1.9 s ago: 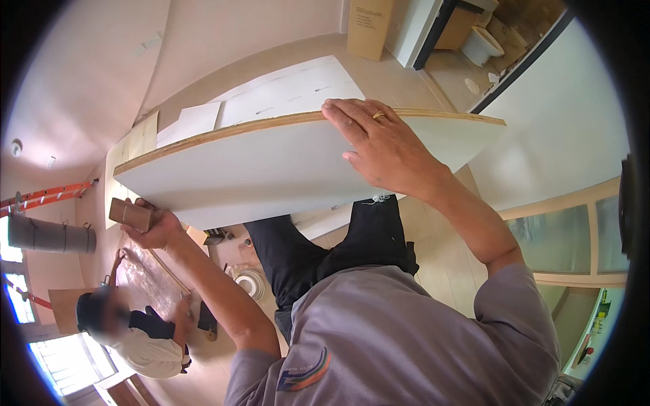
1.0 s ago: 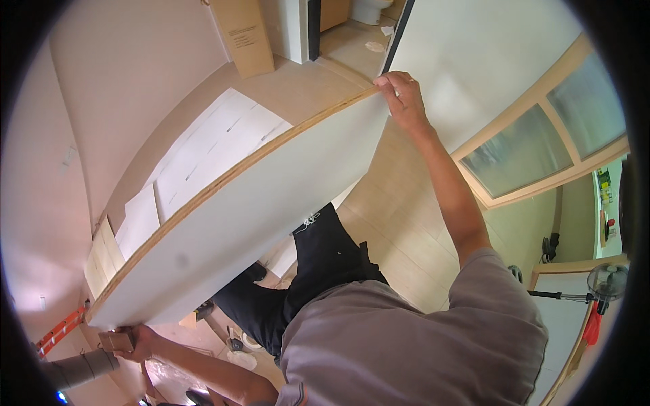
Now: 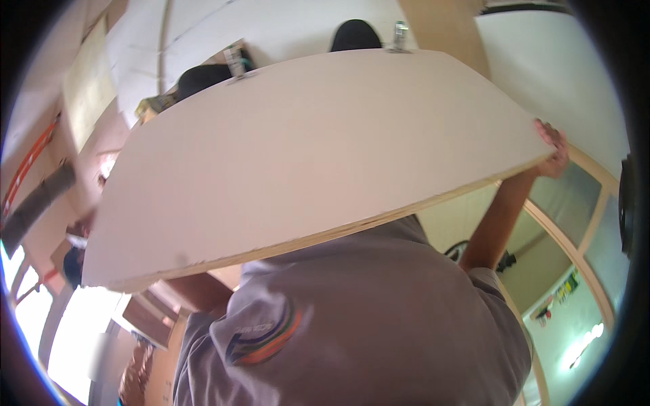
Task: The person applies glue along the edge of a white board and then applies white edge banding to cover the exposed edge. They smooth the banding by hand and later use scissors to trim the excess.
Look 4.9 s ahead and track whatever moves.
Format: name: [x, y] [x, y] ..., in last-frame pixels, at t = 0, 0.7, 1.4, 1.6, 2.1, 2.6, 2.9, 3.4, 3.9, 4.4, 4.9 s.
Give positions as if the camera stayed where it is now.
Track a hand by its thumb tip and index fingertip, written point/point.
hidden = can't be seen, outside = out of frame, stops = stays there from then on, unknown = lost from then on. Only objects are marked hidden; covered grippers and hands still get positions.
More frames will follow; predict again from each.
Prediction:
white plywood board: [305, 157] [261, 162] [223, 173] [218, 166] [223, 119] [214, 100] [191, 84] [185, 69] outside outside outside
brown sanding block: hidden hidden hidden [72, 216] [90, 208] [74, 193] [74, 166] [203, 174] [235, 138] [222, 134] [225, 129]
left hand: [85, 250]/[76, 222] [92, 241]/[83, 214] [95, 230]/[86, 207] [85, 237]/[75, 210] [71, 233]/[62, 207] [60, 218]/[56, 194] [62, 191]/[60, 169] [192, 174]/[204, 173] [243, 137]/[245, 142] [225, 133]/[224, 139] [233, 120]/[220, 125]
right hand: [558, 148]/[557, 129] [561, 143]/[550, 133] [562, 125]/[556, 116] [562, 118]/[558, 104] [564, 98]/[559, 83] [554, 65]/[539, 52] [389, 40]/outside unknown

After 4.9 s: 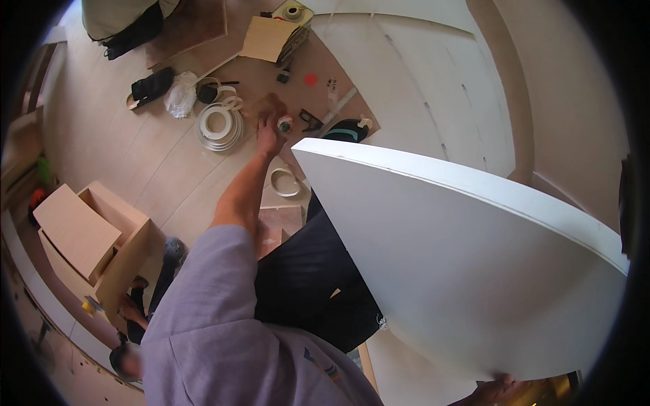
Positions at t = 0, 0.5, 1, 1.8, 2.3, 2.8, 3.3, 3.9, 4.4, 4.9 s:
white plywood board: [467, 269] [467, 263] [489, 327] [430, 402] [426, 388] outside [426, 272] [474, 232] [445, 240] [409, 256]
glue bottle with red label: [284, 126] [279, 120] [221, 160] hidden hidden hidden hidden hidden hidden hidden
left hand: [283, 132]/[274, 114] [287, 124]/[277, 115] [221, 131]/[229, 107] unknown
right hand: [505, 372]/[511, 372] [504, 380]/[525, 362] [477, 390]/[509, 385] [432, 405]/[442, 401] [429, 398]/[440, 401] outside/[426, 403] [432, 404]/[440, 393] [439, 379]/[448, 362] [443, 399]/[452, 382] [431, 401]/[441, 385]

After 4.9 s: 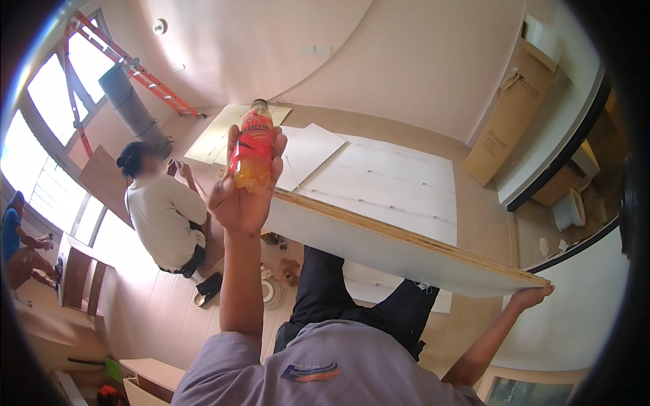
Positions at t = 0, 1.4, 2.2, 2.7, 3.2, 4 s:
white plywood board: [381, 247] [427, 246] [447, 245] [451, 244] [456, 247] [462, 251]
glue bottle with red label: [254, 150] [385, 165] [552, 183] [557, 191] [547, 187] [549, 190]
left hand: [229, 173]/[236, 126] [354, 224]/[386, 153] [565, 187]/[552, 184] [568, 197]/[557, 191] [560, 182]/[551, 181] [561, 188]/[551, 187]
right hand: [551, 287]/[541, 274] [545, 265]/[541, 258] [526, 247]/[532, 236] stops

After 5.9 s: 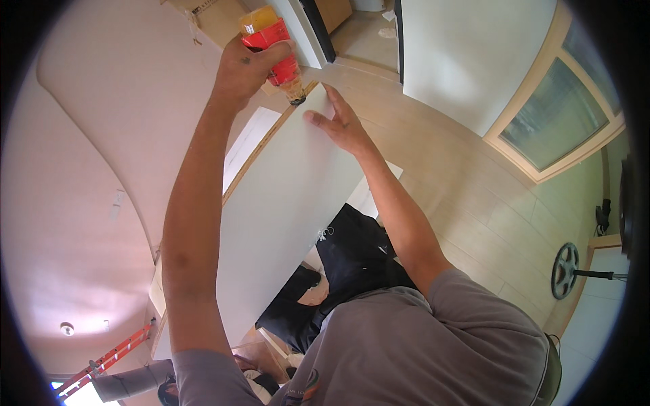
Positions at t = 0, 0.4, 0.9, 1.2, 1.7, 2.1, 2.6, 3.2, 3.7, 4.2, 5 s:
white plywood board: [276, 208] [275, 205] [277, 204] [268, 209] [270, 209] [278, 202] [272, 208] [268, 218] [268, 224] stops
glue bottle with red label: [273, 51] [271, 50] [282, 43] [256, 61] [270, 50] [291, 33] [275, 53] [250, 77] [200, 139] [219, 120] [171, 183]
left hand: [294, 44]/[283, 41] [290, 43]/[279, 41] [298, 36]/[288, 35] [276, 54]/[265, 51] [290, 44]/[277, 42] [310, 28]/[296, 27] [294, 48]/[280, 45] [270, 72]/[258, 64] [222, 127]/[213, 120] [241, 115]/[227, 105] [185, 173]/[180, 167]
right hand: [307, 115]/[316, 82] [309, 112]/[320, 80] [312, 115]/[322, 78] [309, 116]/[320, 80] [313, 120]/[326, 79] [315, 121]/[325, 81] stops

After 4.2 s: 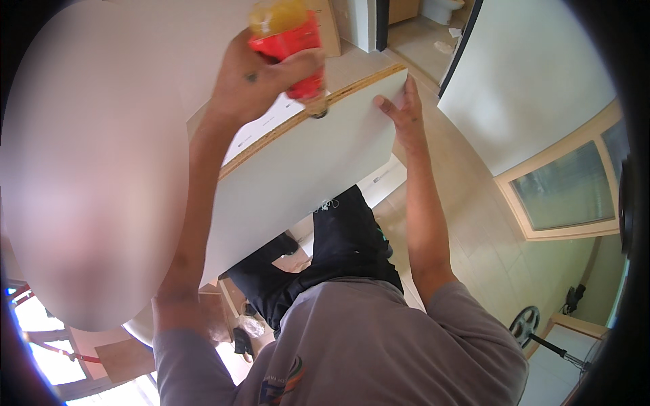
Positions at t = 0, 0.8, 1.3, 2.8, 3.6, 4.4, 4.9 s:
white plywood board: [283, 180] [283, 181] [273, 185] [272, 188] [256, 199] stops
glue bottle with red label: [291, 53] [209, 97] [205, 102] [209, 103] [163, 152] [159, 160] [192, 136]
left hand: [321, 57]/[302, 43] [232, 91]/[225, 84] [225, 99]/[217, 88] [228, 101]/[219, 92] [182, 155]/[169, 140] [177, 161]/[166, 146] [205, 136]/[193, 121]

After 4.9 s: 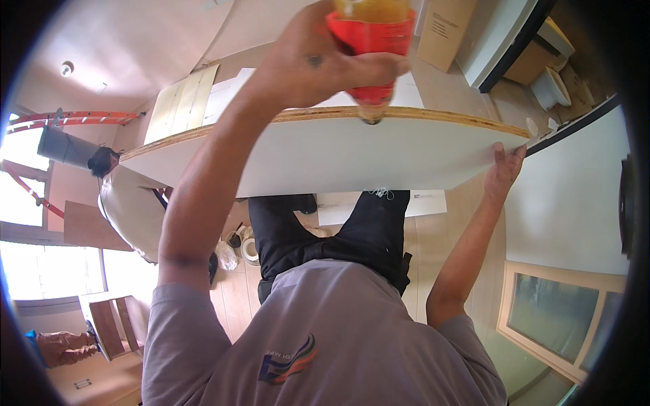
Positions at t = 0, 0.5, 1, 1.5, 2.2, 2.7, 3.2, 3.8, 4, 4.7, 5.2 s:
white plywood board: [330, 152] [323, 153] [320, 156] [320, 155] [312, 153] stops
glue bottle with red label: [372, 51] [188, 72] [246, 62] [211, 74] [140, 109] [143, 105] [212, 72] [173, 96] [159, 101] [146, 100] [156, 102]
left hand: [393, 62]/[379, 39] [215, 71]/[204, 55] [273, 69]/[253, 47] [240, 75]/[223, 58] [158, 100]/[152, 92] [162, 100]/[154, 88] [227, 78]/[213, 61] [195, 96]/[182, 81] [174, 99]/[165, 86] [162, 97]/[155, 88] [171, 95]/[164, 87]
right hand: [496, 144]/[518, 129] [499, 146]/[519, 132] [500, 147]/[520, 135] [502, 145]/[519, 134] [503, 145]/[521, 133] [504, 145]/[521, 133] [504, 147]/[519, 135] [504, 146]/[519, 135] [507, 149]/[520, 136] stops

